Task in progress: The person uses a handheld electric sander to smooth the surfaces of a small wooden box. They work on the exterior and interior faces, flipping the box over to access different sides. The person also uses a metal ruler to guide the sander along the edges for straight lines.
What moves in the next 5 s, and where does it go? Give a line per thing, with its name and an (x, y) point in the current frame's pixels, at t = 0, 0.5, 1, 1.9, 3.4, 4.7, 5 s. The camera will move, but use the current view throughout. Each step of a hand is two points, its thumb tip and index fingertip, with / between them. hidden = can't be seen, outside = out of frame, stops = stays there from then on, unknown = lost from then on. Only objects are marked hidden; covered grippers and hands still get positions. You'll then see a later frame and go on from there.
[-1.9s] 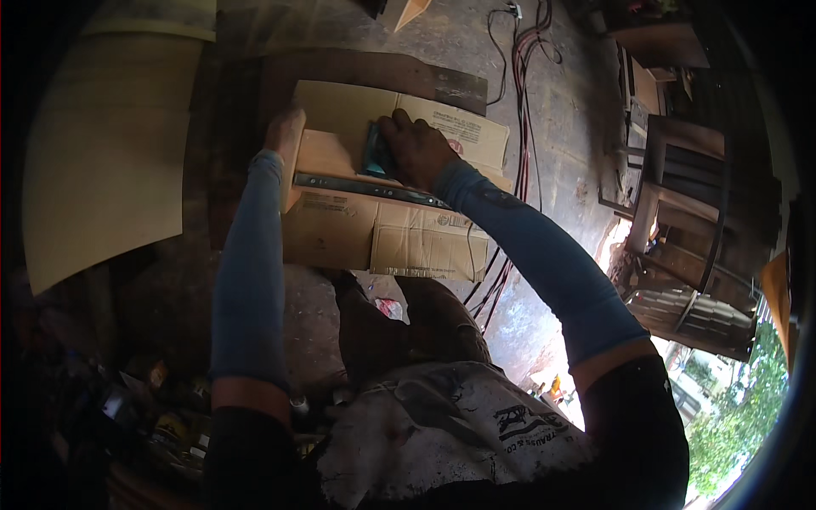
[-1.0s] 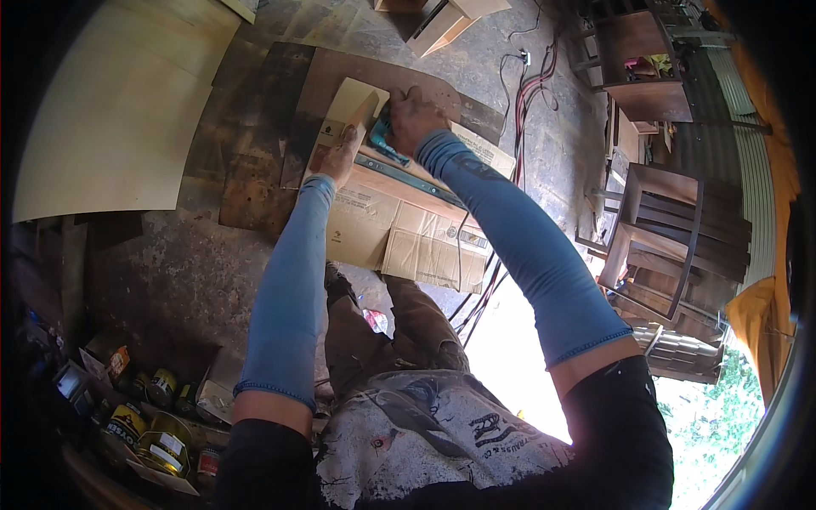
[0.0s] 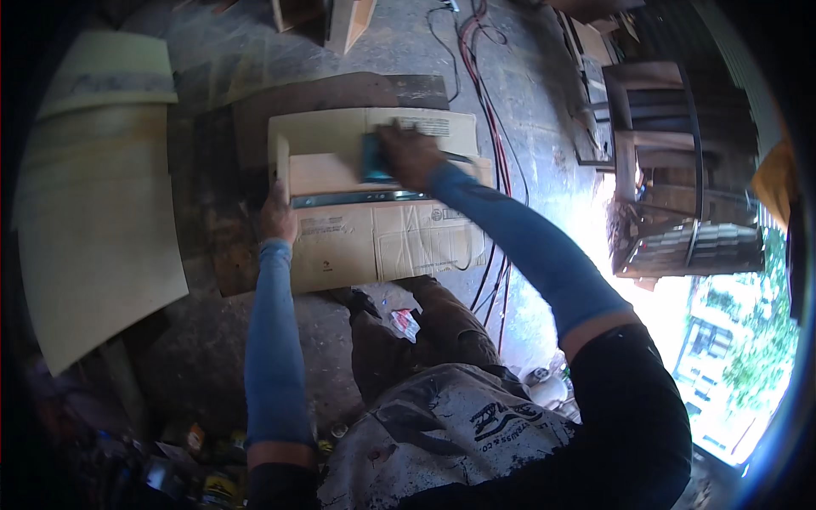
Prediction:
teal electric palm sander: (377, 156) (484, 143) (532, 210) (193, 172) (358, 297) (539, 334) (527, 321)
light wooden drawer box with metal rail: (351, 185) (351, 194) (380, 185) (354, 187) (371, 187) (402, 170) (363, 206)
left hand: (287, 184)/(284, 184) (274, 190)/(259, 191) (272, 184)/(287, 187) (330, 229)/(305, 199) (293, 241)/(287, 219) (338, 238)/(383, 190) (314, 313)/(326, 265)
right hand: (384, 157)/(382, 133) (447, 160)/(436, 137) (525, 210)/(536, 180) (270, 154)/(254, 126) (370, 309)/(376, 262) (532, 326)/(546, 318) (518, 310)/(530, 296)

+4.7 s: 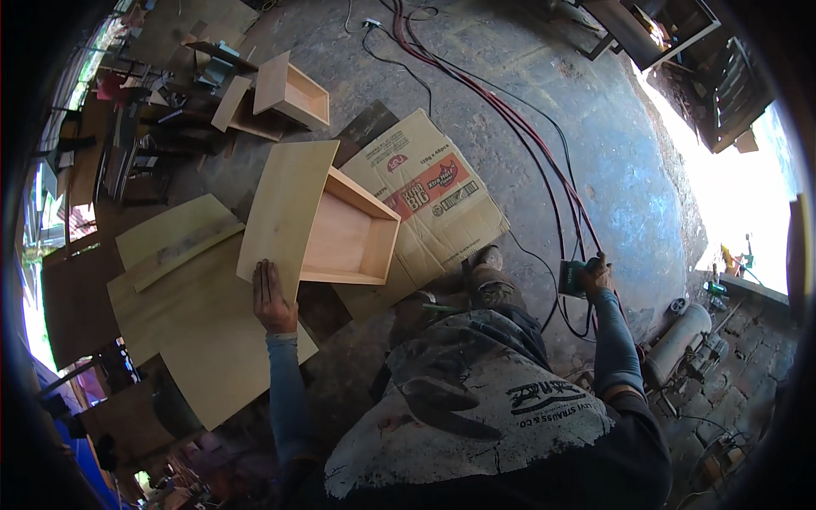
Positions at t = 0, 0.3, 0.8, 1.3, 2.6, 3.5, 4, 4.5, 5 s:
teal electric palm sander: (575, 278) (547, 269) (541, 301) hidden (471, 236) (362, 204) (376, 281) stops
light wooden drawer box with metal rail: (319, 223) (324, 254) (322, 264) (323, 261) (412, 418) (434, 433) (431, 426) stops
left hand: (283, 287)/(273, 258) (312, 331)/(290, 302) (289, 340)/(275, 323) (338, 291)/(335, 274) (429, 427)/(427, 427) (445, 437)/(442, 437) (459, 415)/(453, 414) (524, 369)/(526, 370) (530, 343)/(530, 345)
right hand: (582, 269)/(600, 252) (552, 260)/(563, 237) (547, 296)/(563, 270) (553, 286)/(570, 269) (470, 250)/(452, 223) (359, 207)/(332, 202) (448, 368)/(444, 373) (501, 425)/(501, 428) (497, 422)/(492, 427)

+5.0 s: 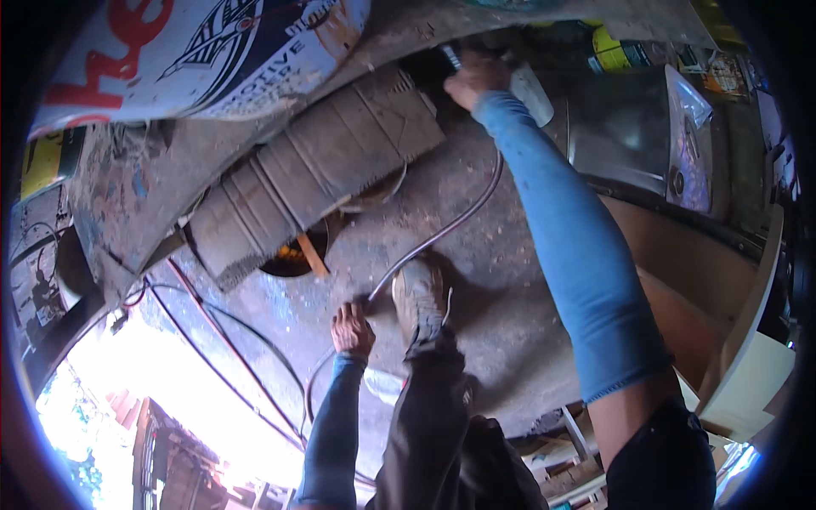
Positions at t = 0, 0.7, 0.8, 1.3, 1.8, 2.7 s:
metal paint spray gun with cup: (513, 87) (429, 391) (384, 402) (224, 333) (227, 262) (201, 281)
black air hose: (405, 259) (249, 435) (218, 420) (155, 403) (173, 396) (207, 400)
left hand: (363, 316)/(361, 305) (152, 378)/(152, 364) (116, 380)/(113, 369) (160, 421)/(149, 407) (315, 506)/(313, 495) (245, 289)/(253, 284)
right hand: (454, 74)/(468, 53) (472, 366)/(455, 364) (431, 393)/(411, 386) (225, 368)/(226, 350) (207, 300)/(219, 279) (493, 417)/(503, 403)

